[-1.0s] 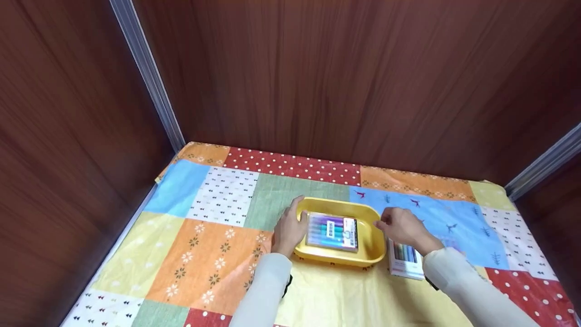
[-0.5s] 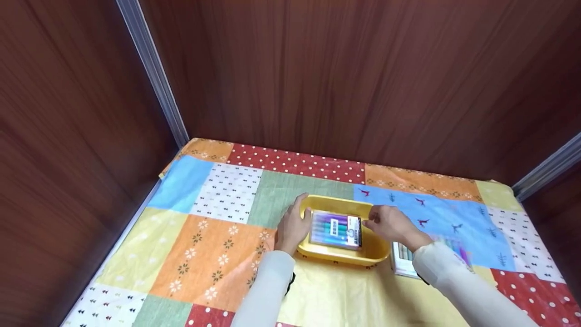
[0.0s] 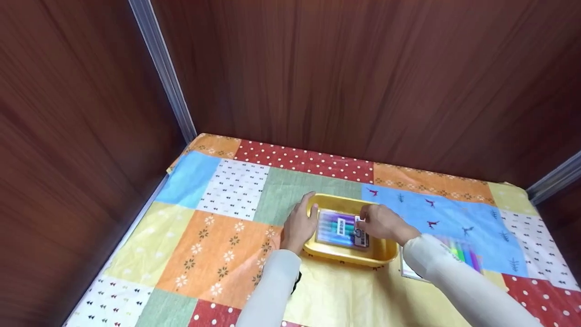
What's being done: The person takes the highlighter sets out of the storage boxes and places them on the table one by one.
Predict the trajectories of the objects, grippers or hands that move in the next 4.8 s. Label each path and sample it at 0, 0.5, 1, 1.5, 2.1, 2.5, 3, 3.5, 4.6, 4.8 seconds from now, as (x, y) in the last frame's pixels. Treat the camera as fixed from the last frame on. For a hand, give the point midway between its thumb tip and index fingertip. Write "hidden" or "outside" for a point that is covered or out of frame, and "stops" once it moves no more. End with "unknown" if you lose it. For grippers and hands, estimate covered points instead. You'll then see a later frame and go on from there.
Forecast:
clear pack of purple, teal and blue highlighters: (342, 229) (342, 230) (342, 229) (339, 233) (337, 234) (344, 235) (352, 234) (360, 232) (379, 223) (384, 221)
right hand: (362, 219) (351, 218) (345, 216) (342, 226) (339, 228) (348, 226) (356, 225) (364, 222) (385, 214) (388, 212)

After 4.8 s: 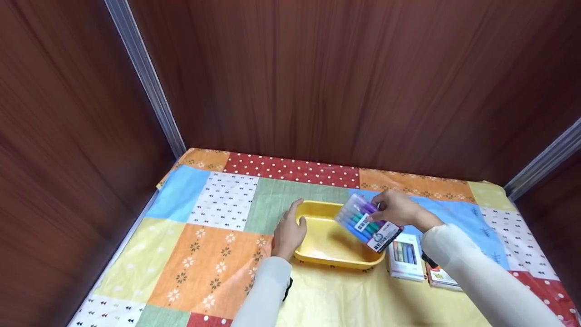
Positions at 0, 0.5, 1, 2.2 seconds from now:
clear pack of purple, teal and blue highlighters: (369, 223) (381, 220) (402, 222) (456, 236)
right hand: (373, 215) (386, 211) (408, 214) (462, 225)

